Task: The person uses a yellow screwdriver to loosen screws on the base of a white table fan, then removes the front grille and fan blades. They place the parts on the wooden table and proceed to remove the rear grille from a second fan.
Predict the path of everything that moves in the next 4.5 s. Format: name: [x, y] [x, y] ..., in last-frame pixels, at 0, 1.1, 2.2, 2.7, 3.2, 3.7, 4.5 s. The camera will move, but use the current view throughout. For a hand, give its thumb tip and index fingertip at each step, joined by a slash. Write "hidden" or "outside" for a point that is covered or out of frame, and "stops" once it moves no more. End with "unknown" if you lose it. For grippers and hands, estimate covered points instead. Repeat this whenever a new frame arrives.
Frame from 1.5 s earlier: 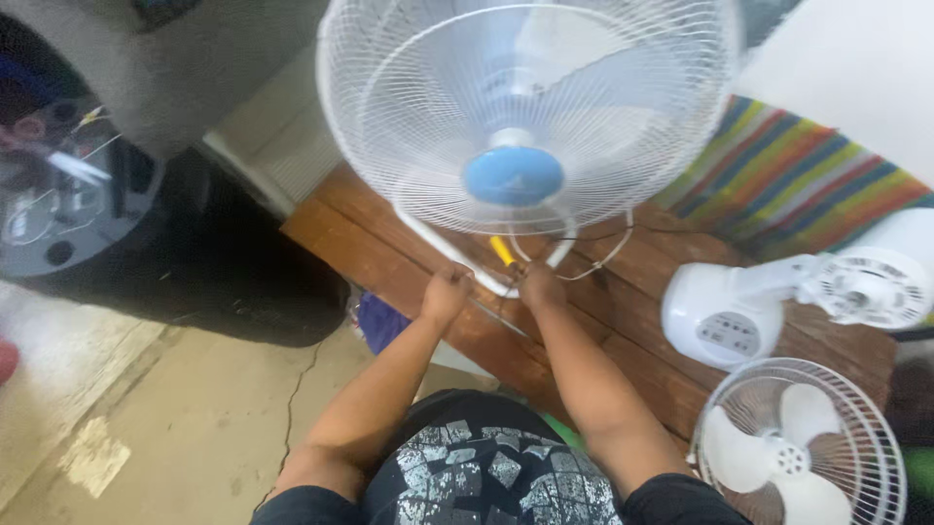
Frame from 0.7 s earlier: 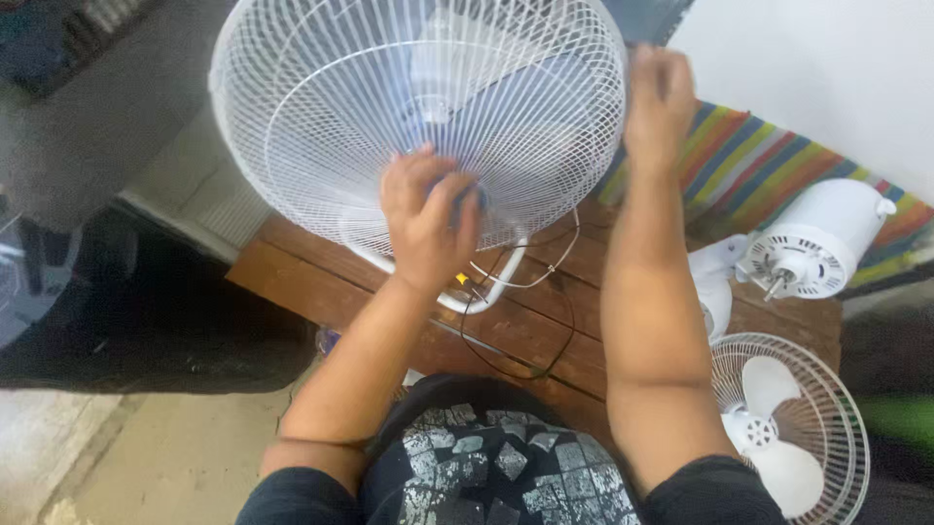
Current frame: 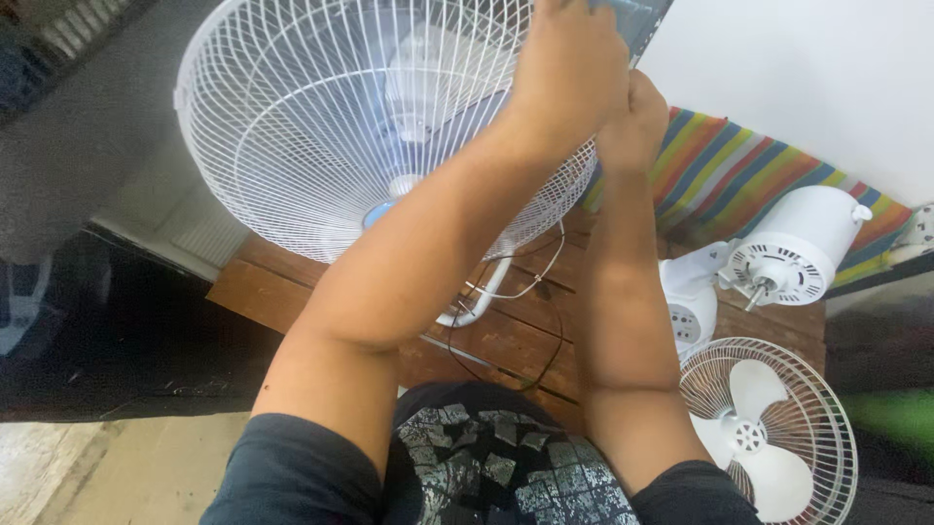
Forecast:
large white fan with blue blades and hub: [401, 134] [387, 127] [466, 161] [478, 171] [496, 145] [501, 145] [504, 143]
right hand: [616, 70]/[609, 96] [654, 125]/[637, 128] [594, 232]/[579, 220] [626, 193]/[622, 190] [193, 189]/[188, 166] [196, 188]/[208, 165] [180, 158]/[206, 140]

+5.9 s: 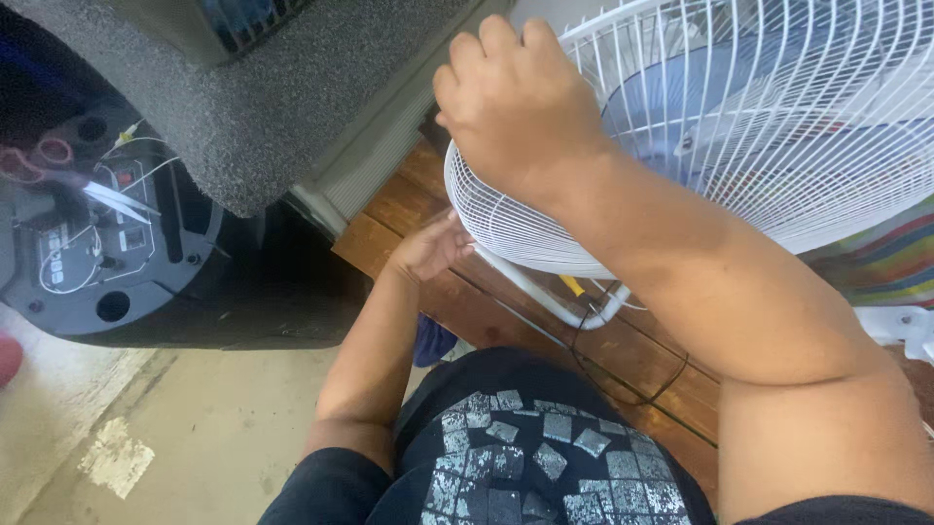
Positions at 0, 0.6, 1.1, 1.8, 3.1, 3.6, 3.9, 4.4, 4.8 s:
large white fan with blue blades and hub: [693, 146] [720, 165] [708, 170] [729, 165] [718, 171] [728, 174] [732, 172] [699, 183] [628, 143]
left hand: [455, 211]/[478, 205] [454, 203]/[482, 200] [441, 199]/[471, 205] [465, 207]/[491, 218] [459, 198]/[480, 196] [475, 203]/[490, 206] [469, 201]/[488, 205] [443, 169]/[461, 166] [432, 183]/[440, 169]
right hand: [449, 122]/[472, 95] [472, 126]/[484, 112] [456, 121]/[474, 110] [454, 143]/[476, 134] [462, 122]/[478, 115] [474, 135]/[489, 115] [472, 116]/[487, 105] [421, 116]/[428, 101] outside

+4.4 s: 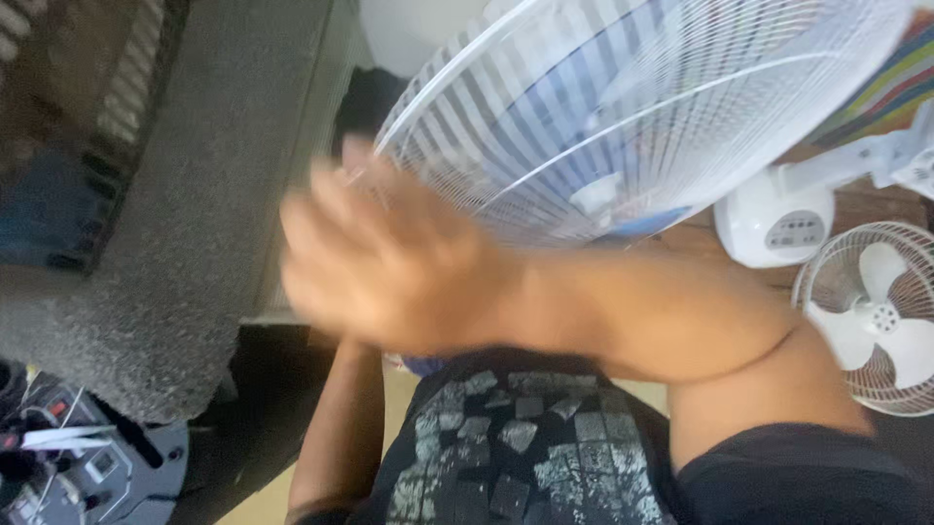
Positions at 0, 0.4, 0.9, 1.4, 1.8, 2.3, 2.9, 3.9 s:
large white fan with blue blades and hub: [620, 124] [536, 124] [552, 109] [505, 109] [469, 122] [488, 109] [469, 136] [576, 71]
left hand: [388, 248]/[403, 231] [387, 267]/[385, 248] [432, 260]/[403, 241] [408, 264]/[402, 254] [478, 262]/[482, 256] [483, 258]/[487, 251] [495, 248]/[511, 239] [352, 187]/[354, 174]
right hand: [333, 271]/[330, 254] [877, 81]/[881, 69] outside [763, 23]/[741, 16] [590, 208]/[584, 215] [543, 199]/[532, 225] [559, 159]/[538, 167] outside

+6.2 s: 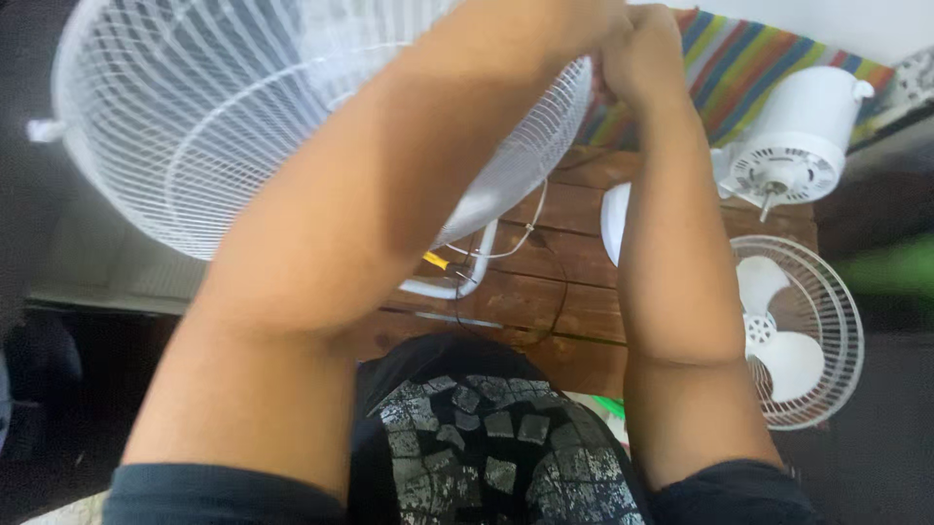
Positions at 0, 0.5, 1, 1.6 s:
large white fan with blue blades and hub: [306, 109] [294, 101] [298, 123] [317, 135]
right hand: [607, 7]/[604, 57] [606, 41]/[600, 68] [521, 153]/[514, 146] [476, 192]/[456, 187]

